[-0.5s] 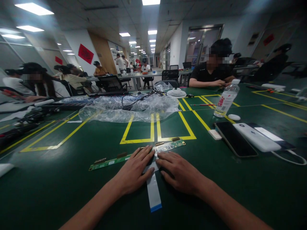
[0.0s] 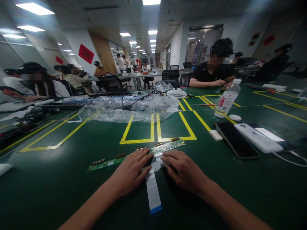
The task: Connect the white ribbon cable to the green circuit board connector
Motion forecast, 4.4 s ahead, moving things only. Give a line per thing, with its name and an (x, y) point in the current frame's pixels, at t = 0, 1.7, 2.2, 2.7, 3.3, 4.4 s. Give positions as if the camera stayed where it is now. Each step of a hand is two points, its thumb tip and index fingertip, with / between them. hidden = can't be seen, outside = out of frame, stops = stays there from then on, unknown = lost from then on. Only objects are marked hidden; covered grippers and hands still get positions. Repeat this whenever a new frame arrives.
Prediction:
long green circuit board: (136, 154) (80, 158) (78, 156) (76, 156) (72, 158) (72, 158)
white ribbon cable with blue tip: (153, 182) (103, 159) (106, 151) (107, 150) (127, 152) (156, 173)
left hand: (150, 168)/(154, 154) (95, 148)/(91, 150) (102, 145)/(98, 139) (102, 144)/(98, 141) (129, 157)/(129, 145) (153, 180)/(159, 174)
right hand: (167, 166)/(159, 160) (167, 165)/(160, 161) (167, 166)/(159, 160) (167, 165)/(159, 161) (167, 166)/(160, 162) (163, 173)/(156, 160)

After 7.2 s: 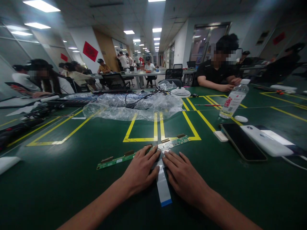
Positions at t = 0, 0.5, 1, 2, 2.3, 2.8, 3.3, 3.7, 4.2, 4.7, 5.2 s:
long green circuit board: (141, 153) (141, 153) (142, 153) (143, 152) (143, 152) (143, 153) (142, 153) (110, 155) (88, 155) (96, 146) (96, 146)
white ribbon cable with blue tip: (162, 179) (161, 178) (162, 179) (161, 177) (162, 179) (161, 176) (160, 174) (138, 155) (116, 147) (143, 163) (161, 179)

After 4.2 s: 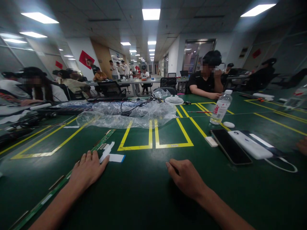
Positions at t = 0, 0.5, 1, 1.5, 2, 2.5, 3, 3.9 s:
long green circuit board: (81, 166) (90, 155) (90, 155) (103, 158) (119, 162) (139, 160) stops
white ribbon cable with blue tip: (110, 156) (137, 171) (155, 187) (155, 187) (155, 188) (154, 190) (154, 189) (157, 188)
left hand: (108, 156)/(96, 152) (134, 168)/(135, 152) (124, 160)/(124, 148) unknown
right hand: (168, 164)/(173, 175) (166, 166)/(168, 174) (157, 182)/(152, 168) (159, 181)/(154, 167) (159, 181)/(153, 167) (158, 182)/(153, 166) (158, 182)/(153, 165) (161, 179)/(154, 167)

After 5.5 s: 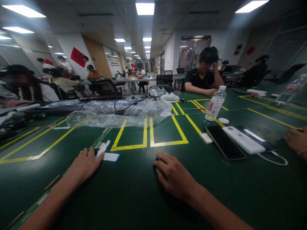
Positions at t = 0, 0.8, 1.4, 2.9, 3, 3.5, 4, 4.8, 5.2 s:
long green circuit board: (74, 166) (70, 166) (66, 166) stops
white ribbon cable with blue tip: (106, 155) (114, 159) (122, 163) (141, 183) (141, 183) (152, 181) (154, 183) stops
right hand: (158, 171)/(152, 165) (158, 172)/(153, 166) (157, 171)/(152, 166) (156, 174)/(150, 164) (155, 179)/(148, 165) (158, 169)/(156, 168) (156, 173)/(152, 164) stops

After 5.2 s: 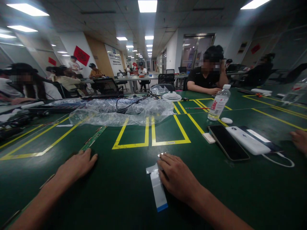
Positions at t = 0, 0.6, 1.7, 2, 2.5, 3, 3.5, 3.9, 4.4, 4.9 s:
long green circuit board: (70, 164) (92, 161) (119, 151) (120, 151) (123, 151) (124, 151) (125, 151) (136, 153) (138, 153) (139, 152)
white ribbon cable with blue tip: (156, 183) (156, 183) (156, 183) (154, 183) (154, 184) (153, 184) (153, 184) (150, 183) (146, 181) (146, 180)
left hand: (97, 153)/(91, 157) (112, 154)/(109, 154) (130, 166)/(132, 150) (132, 166)/(134, 151) (133, 168)/(137, 152) (134, 169)/(138, 152) (137, 169)/(141, 153) (144, 173)/(149, 154) (146, 174)/(151, 156) unknown
right hand: (159, 171)/(156, 163) (159, 172)/(155, 162) (158, 172)/(155, 162) (158, 173)/(154, 163) (158, 173)/(153, 166) (158, 174)/(153, 166) (157, 174)/(153, 166) (155, 175)/(151, 165) (152, 177)/(149, 163) (152, 176)/(149, 162)

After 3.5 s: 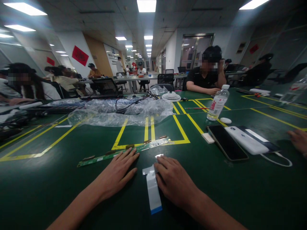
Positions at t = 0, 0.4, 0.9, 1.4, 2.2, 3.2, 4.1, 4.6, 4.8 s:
long green circuit board: (125, 152) (135, 153) (137, 153) (137, 153) (138, 152) (134, 154) (129, 156) (79, 164) (68, 165)
white ribbon cable with blue tip: (152, 184) (149, 184) (146, 181) (145, 180) (148, 180) (146, 181) (145, 181) (110, 154) (101, 152)
left hand: (137, 169)/(140, 153) (144, 173)/(148, 155) (146, 175)/(151, 156) unknown
right hand: (157, 174)/(152, 166) (155, 175)/(150, 165) (151, 177)/(148, 163) (152, 177)/(149, 162) (155, 173)/(148, 162) (157, 172)/(152, 167) stops

